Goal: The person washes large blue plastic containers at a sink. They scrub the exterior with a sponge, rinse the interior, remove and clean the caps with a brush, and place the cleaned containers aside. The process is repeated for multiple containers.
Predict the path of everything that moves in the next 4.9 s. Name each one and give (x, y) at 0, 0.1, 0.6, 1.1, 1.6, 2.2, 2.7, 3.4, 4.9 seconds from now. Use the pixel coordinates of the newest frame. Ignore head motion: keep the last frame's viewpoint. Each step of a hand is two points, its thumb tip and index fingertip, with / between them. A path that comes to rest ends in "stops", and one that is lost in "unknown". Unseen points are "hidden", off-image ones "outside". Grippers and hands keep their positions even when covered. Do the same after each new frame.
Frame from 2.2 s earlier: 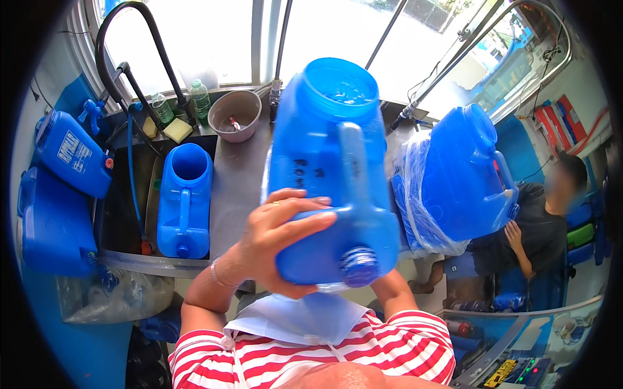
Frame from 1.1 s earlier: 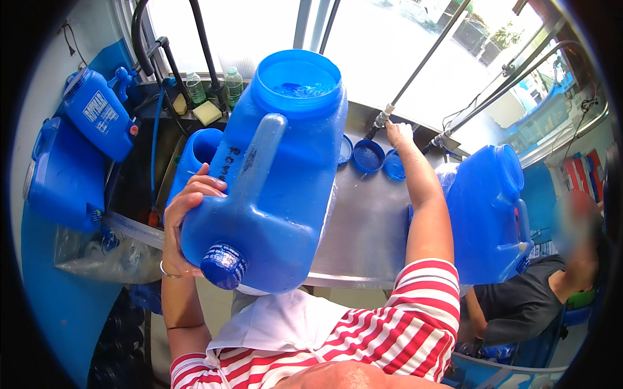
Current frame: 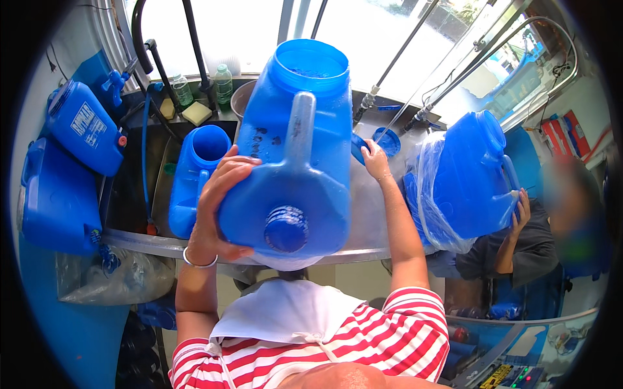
blue container with plastic wrap, marked Romel: (292, 160) (289, 164) (298, 154) (300, 154) (298, 158) (296, 163) (270, 173) (264, 153) (265, 155)
round blue cap: (359, 149) (364, 152) (357, 166) (357, 166) (357, 166) (357, 166) hidden hidden (371, 76)
round blue cap: (386, 142) (386, 142) (384, 141) (383, 141) (363, 145) (401, 150) (401, 150) (401, 150) hidden
right hand: (362, 147)/(363, 141) (365, 147)/(365, 143) (381, 147)/(385, 148) (383, 154)/(384, 151) (366, 156)/(367, 155) (369, 155)/(381, 146) (363, 156)/(369, 152) (371, 129)/(380, 122) (304, 46)/(331, 33)

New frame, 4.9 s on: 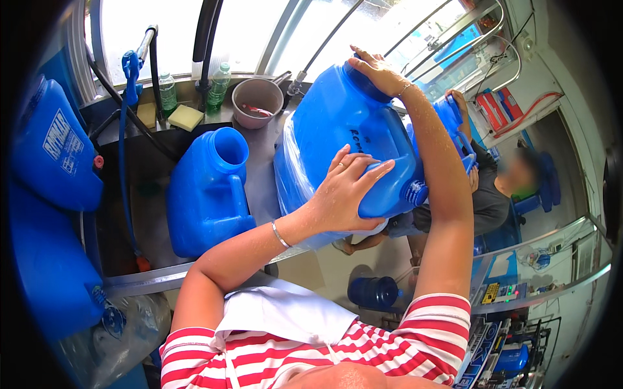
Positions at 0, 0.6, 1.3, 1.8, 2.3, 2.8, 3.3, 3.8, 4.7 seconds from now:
blue container with plastic wrap, marked Romel: (341, 151) (350, 154) (364, 151) (390, 147) (411, 142) (408, 144) (395, 144) stops
open blue container with spigot: (209, 194) (209, 194) (209, 194) (209, 194) (209, 194) (209, 194) (203, 199) (177, 192) (193, 171)
round blue cap: (368, 80) (429, 95) (429, 95) (429, 95) (429, 95) (429, 95) (429, 95) hidden hidden
left hand: (377, 218)/(392, 162) (291, 117)/(281, 106) (331, 236)/(308, 201) (363, 226)/(341, 191) unknown
right hand: (349, 60)/(353, 47) (377, 125)/(386, 123) (398, 219)/(406, 158) (428, 186)/(430, 151) (456, 167)/(454, 144) (466, 155)/(463, 141) (263, 197)/(264, 189) (187, 209)/(186, 191) (271, 164)/(265, 158)

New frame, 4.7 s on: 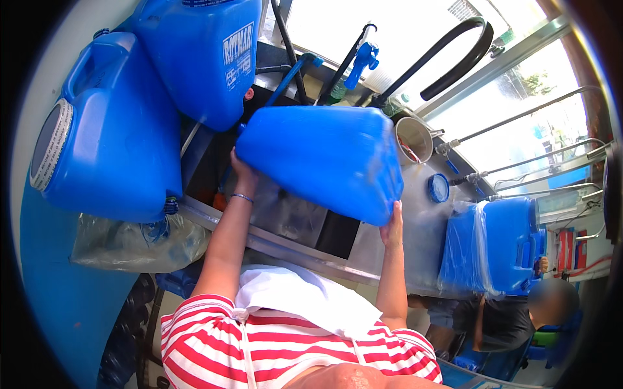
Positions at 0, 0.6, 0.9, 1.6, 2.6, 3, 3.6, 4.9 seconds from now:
open blue container with spigot: (321, 160) (288, 164) (295, 174) (297, 175) (306, 176) (312, 162) (309, 156) (299, 177)
left hand: (230, 148)/(245, 138) (256, 143)/(246, 128) (258, 174)/(243, 145) (267, 183)/(251, 150) (285, 166)/(277, 138) (304, 130)/(294, 114) (307, 118)/(287, 101) (262, 162)/(245, 135)
right hand: (396, 201)/(390, 192) (324, 188)/(341, 163) outside unknown

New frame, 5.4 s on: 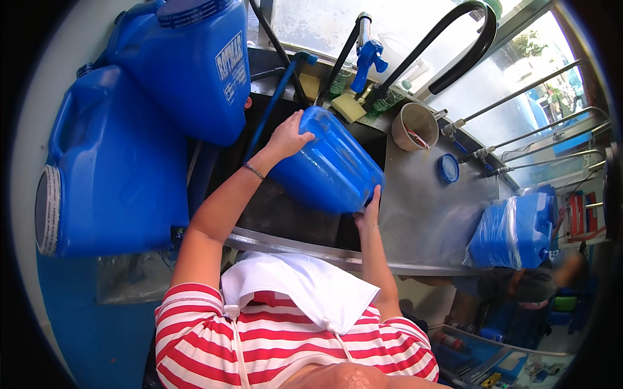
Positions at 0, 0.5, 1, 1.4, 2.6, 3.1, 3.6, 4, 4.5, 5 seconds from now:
open blue container with spigot: (326, 162) (282, 168) (320, 176) (319, 157) (305, 173) (310, 173) (326, 176) (375, 174) (410, 177) (397, 180)
left hand: (310, 136)/(297, 110) (241, 171)/(220, 158) (284, 169)/(265, 141) (308, 122)/(301, 103) unknown
right hand: (381, 186)/(362, 183) (332, 136)/(326, 143) (371, 185)/(357, 185) (370, 189)/(354, 183) (367, 186)/(353, 183) (373, 189)/(356, 185) (377, 200)/(361, 194) (446, 231)/(429, 217) (422, 242)/(418, 240) (439, 234)/(427, 226)

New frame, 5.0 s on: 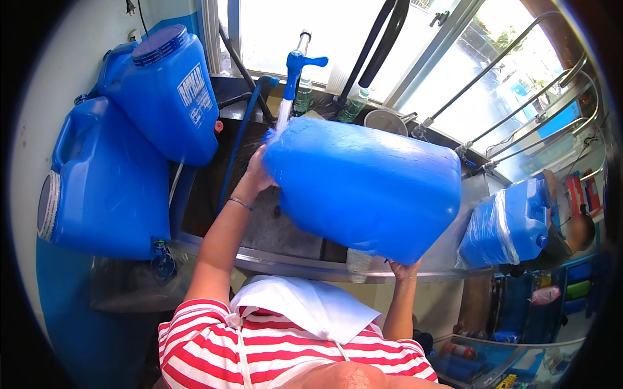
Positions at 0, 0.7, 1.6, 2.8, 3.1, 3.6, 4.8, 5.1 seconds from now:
open blue container with spigot: (365, 187) (283, 207) (245, 211) (363, 219) (373, 217) (399, 223) (367, 224) (345, 230)
left hand: (266, 143)/(284, 145) (190, 195)/(208, 193) (281, 228)/(271, 210) (273, 125)/(277, 118) (272, 120)/(282, 117) (321, 162)/(312, 136) (255, 167)/(255, 164) (229, 175)/(229, 170)
right hand: (420, 238)/(406, 231) (381, 158)/(368, 162) (310, 80)/(308, 57) (416, 252)/(427, 220) (423, 242)/(431, 214) (424, 276)/(428, 263) (413, 287)/(424, 264) (365, 279)/(384, 246)

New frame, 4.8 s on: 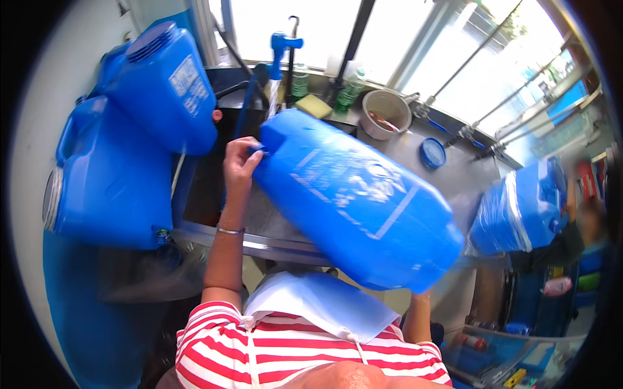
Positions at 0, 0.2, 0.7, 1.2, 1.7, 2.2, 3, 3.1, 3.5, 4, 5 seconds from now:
blue container with plastic wrap, marked Romel: (516, 209) (516, 209) (516, 209) (516, 209) (516, 209) (516, 209) (536, 202) (538, 203) (549, 193) (557, 193) (557, 193)
open blue container with spigot: (355, 199) (320, 205) (344, 184) (359, 197) (441, 156) (474, 219) (505, 223) (510, 223) (519, 214) (506, 214) (506, 214)
blue container with white-rimmed cap, marked RVG: (109, 177) (109, 177) (109, 177) (109, 177) (109, 177) (109, 177) (109, 177) (109, 177) (109, 177) (109, 177) (120, 185)
left hand: (250, 151)/(249, 148) (227, 162)/(228, 157) (236, 126)/(243, 125) (271, 110)/(278, 107) (307, 137)/(314, 133) (393, 242)/(401, 190) (434, 269)/(443, 216) (442, 267)/(449, 215) (468, 261)/(468, 216) (442, 250)/(450, 237) (78, 146)/(77, 119)
right hand: (419, 273)/(431, 249) (366, 264)/(384, 228) (394, 211)/(403, 204) (422, 219)/(423, 213) (494, 178)/(500, 159) (522, 187)/(526, 165) (560, 225)/(563, 223) (561, 226)/(564, 223) (562, 225)/(567, 224) (518, 262)/(523, 252) (226, 234)/(219, 212)

